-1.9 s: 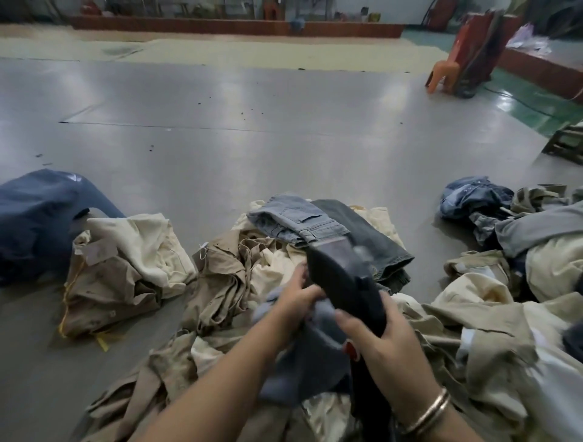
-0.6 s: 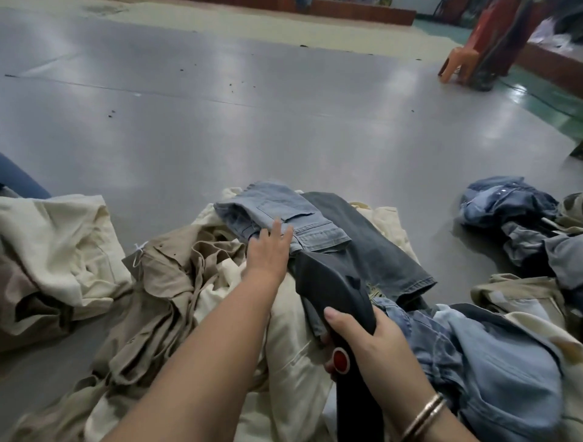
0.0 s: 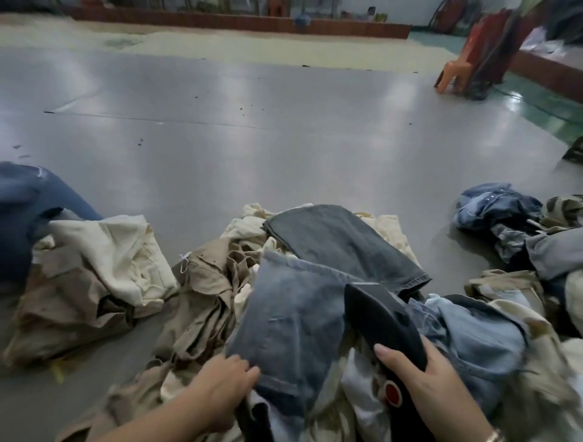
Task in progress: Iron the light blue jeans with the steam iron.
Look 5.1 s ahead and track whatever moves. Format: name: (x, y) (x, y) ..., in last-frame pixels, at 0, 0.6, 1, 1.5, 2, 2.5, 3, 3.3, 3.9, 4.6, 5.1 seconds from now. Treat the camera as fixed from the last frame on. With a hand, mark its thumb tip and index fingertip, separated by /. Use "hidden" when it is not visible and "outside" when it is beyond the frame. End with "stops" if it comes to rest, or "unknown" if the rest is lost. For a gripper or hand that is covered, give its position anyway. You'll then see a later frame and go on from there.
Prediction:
black handheld steam iron with hose: (394, 342) (402, 429) (347, 425) (350, 422) (371, 410) (330, 426) (294, 412) (289, 418) outside (336, 385) (366, 383)
light blue jeans with back pocket: (291, 328) (265, 378) (259, 377) (260, 383) (249, 426) outside outside outside outside outside outside
left hand: (235, 396)/(249, 378) (204, 416)/(197, 387) (225, 388)/(215, 377) (262, 394)/(255, 389) (219, 342)/(279, 343) (257, 415)/(303, 409) (266, 415)/(270, 390) (269, 416)/(278, 404) (197, 353)/(216, 377) (198, 393)/(226, 398) (214, 415)/outside
right hand: (371, 345)/(379, 339) (369, 440)/(382, 421) outside/(333, 436) outside/(339, 417) outside/(333, 402) outside/(304, 426) outside/(278, 429) outside/(272, 433) outside outside/(316, 426) outside/(348, 418)

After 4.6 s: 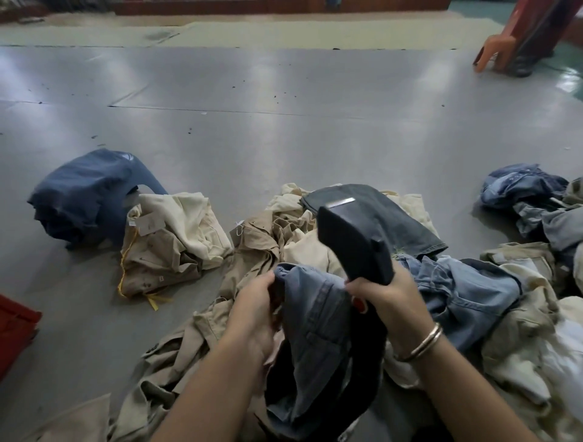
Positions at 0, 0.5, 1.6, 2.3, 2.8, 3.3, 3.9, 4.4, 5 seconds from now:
black handheld steam iron with hose: (363, 257) (378, 254) (361, 297) (342, 318) (370, 293) (349, 298) (352, 275) (375, 300) (355, 304)
light blue jeans with back pocket: (312, 342) (323, 348) (297, 334) (313, 359) (317, 348) (322, 377) (317, 369) (313, 350) (331, 355)
left hand: (284, 274)/(301, 275) (291, 290)/(290, 312) (248, 258)/(256, 257) (272, 265)/(287, 259) (279, 273)/(292, 268) (291, 290)/(302, 288) (316, 285)/(313, 287) (274, 256)/(292, 260) (291, 269)/(298, 269)
right hand: (345, 288)/(352, 277) (363, 282)/(368, 273) (350, 331)/(358, 314) (345, 353)/(354, 339) (358, 329)/(372, 322) (332, 337)/(327, 317) (334, 306)/(341, 301) (369, 345)/(378, 333) (348, 334)/(361, 333)

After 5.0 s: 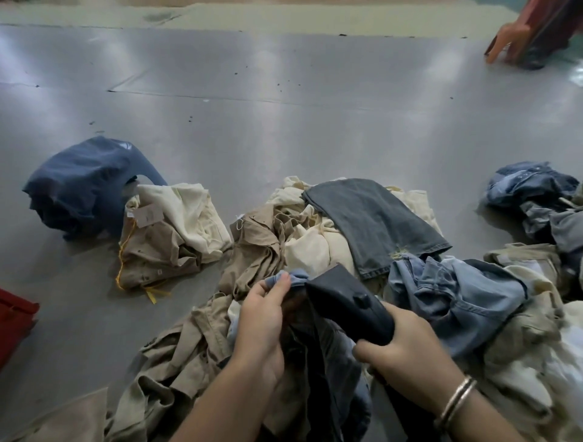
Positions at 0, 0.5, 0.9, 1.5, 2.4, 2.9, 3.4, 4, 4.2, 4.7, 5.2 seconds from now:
black handheld steam iron with hose: (359, 314) (381, 281) (353, 299) (364, 310) (364, 314) (368, 308) (390, 286) (383, 319) (402, 303) (396, 303) (392, 308)
light blue jeans with back pocket: (332, 365) (332, 336) (322, 346) (320, 356) (329, 369) (337, 369) (334, 351) (318, 332) (320, 326) (326, 351) (317, 323)
left hand: (293, 273)/(300, 273) (292, 275)/(302, 272) (279, 267)/(286, 266) (293, 276)/(295, 277) (302, 279)/(305, 281) (309, 284)/(314, 285) (329, 281)/(326, 290) (292, 247)/(295, 268) (298, 252)/(298, 273) (305, 257)/(312, 277) (294, 247)/(290, 272)
right hand: (351, 345)/(365, 346) (362, 316)/(374, 307) (346, 335)/(357, 326) (368, 350)/(374, 340) (357, 356)/(368, 346) (363, 347)/(372, 338) (373, 326)/(379, 313) (394, 374)/(384, 346) (403, 362)/(398, 343) (390, 350)/(394, 340) (396, 365)/(389, 354)

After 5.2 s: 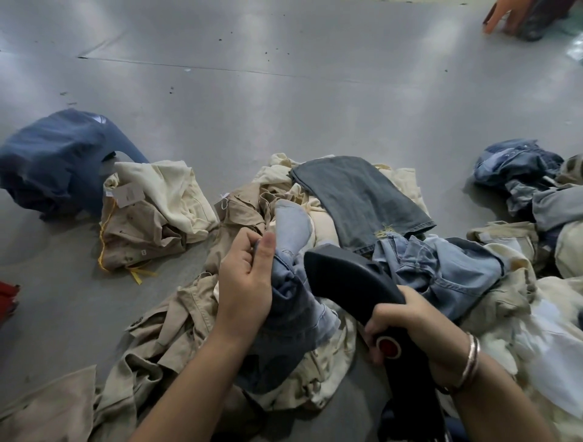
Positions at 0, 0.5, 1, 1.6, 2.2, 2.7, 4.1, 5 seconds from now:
black handheld steam iron with hose: (366, 290) (357, 290) (357, 288) (375, 289) (363, 265) (377, 241) (360, 267) (406, 241)
light blue jeans with back pocket: (291, 305) (292, 332) (293, 327) (292, 327) (290, 298) (308, 283) (294, 314) (307, 290)
left hand: (268, 230)/(266, 254) (278, 233)/(275, 259) (275, 232)/(277, 256) (273, 252)/(290, 260) (253, 225)/(286, 244) (286, 243)/(292, 244) (290, 256)/(278, 261) (282, 253)/(293, 260)
right hand: (366, 345)/(362, 334) (358, 341)/(360, 334) (358, 345)/(359, 330) (372, 342)/(372, 329) (351, 305)/(340, 300) (362, 305)/(348, 286) (351, 319)/(345, 304) (387, 282)/(386, 277)

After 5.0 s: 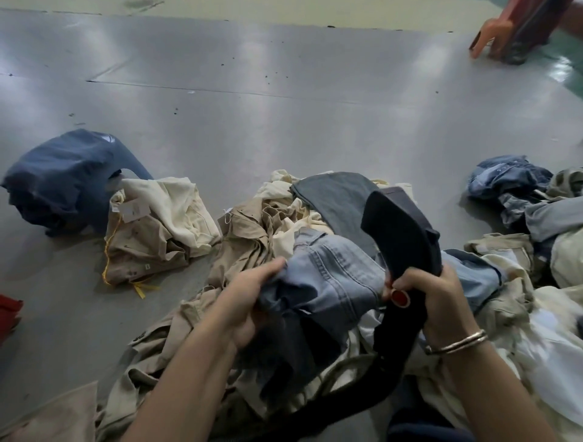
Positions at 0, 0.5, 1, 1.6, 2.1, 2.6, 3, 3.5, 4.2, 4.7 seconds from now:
black handheld steam iron with hose: (405, 248) (391, 261) (381, 284) (381, 289) (379, 294) (367, 301) (363, 285) (382, 261) (387, 235) (403, 235)
light blue jeans with back pocket: (314, 296) (301, 296) (320, 322) (329, 344) (326, 347) (316, 318) (312, 313) (315, 304) (279, 289) (308, 285)
left hand: (289, 262)/(300, 269) (287, 279)/(289, 258) (306, 303)/(310, 293) (306, 321)/(309, 310) (304, 318)/(309, 304) (272, 254)/(287, 243) (268, 250)/(290, 238) (287, 254)/(294, 241) (338, 310)/(329, 279) (302, 278)/(320, 281)
right hand: (390, 287)/(388, 283) (379, 305)/(381, 295) (382, 340)/(381, 321) (385, 335)/(386, 325) (379, 347)/(375, 335) (377, 358)/(381, 353) (355, 342)/(364, 334) (375, 304)/(366, 298) (364, 279)/(357, 276) (385, 280)/(380, 276)

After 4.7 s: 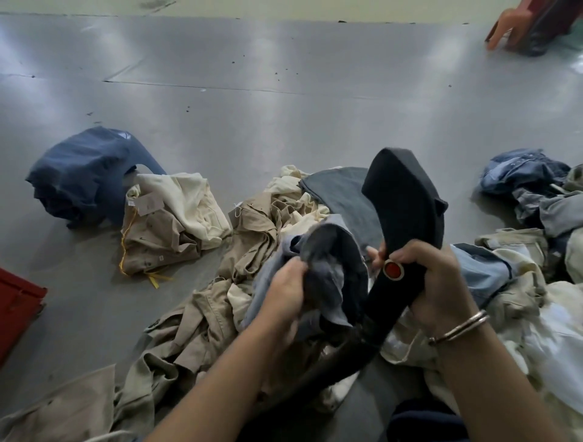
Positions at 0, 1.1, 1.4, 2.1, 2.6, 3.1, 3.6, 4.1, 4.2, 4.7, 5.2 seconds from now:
black handheld steam iron with hose: (405, 219) (397, 225) (374, 275) (360, 261) (374, 237) (410, 213) (428, 212) (356, 290) (362, 273) (395, 242) (406, 210)
light blue jeans with back pocket: (314, 272) (308, 282) (307, 290) (307, 287) (304, 283) (340, 265) (320, 301) (307, 314) (309, 311) (314, 278) (307, 278)
left hand: (308, 264)/(326, 267) (283, 243)/(302, 229) (288, 244)/(309, 224) unknown
right hand: (387, 262)/(383, 258) (375, 264)/(374, 262) (370, 321)/(370, 313) (355, 298)/(345, 278) (358, 269)/(359, 259) (384, 242)/(384, 234) (400, 222)/(405, 231) (338, 285)/(335, 284) (354, 267)/(348, 273) (394, 276)/(367, 256) (394, 229)/(378, 233)

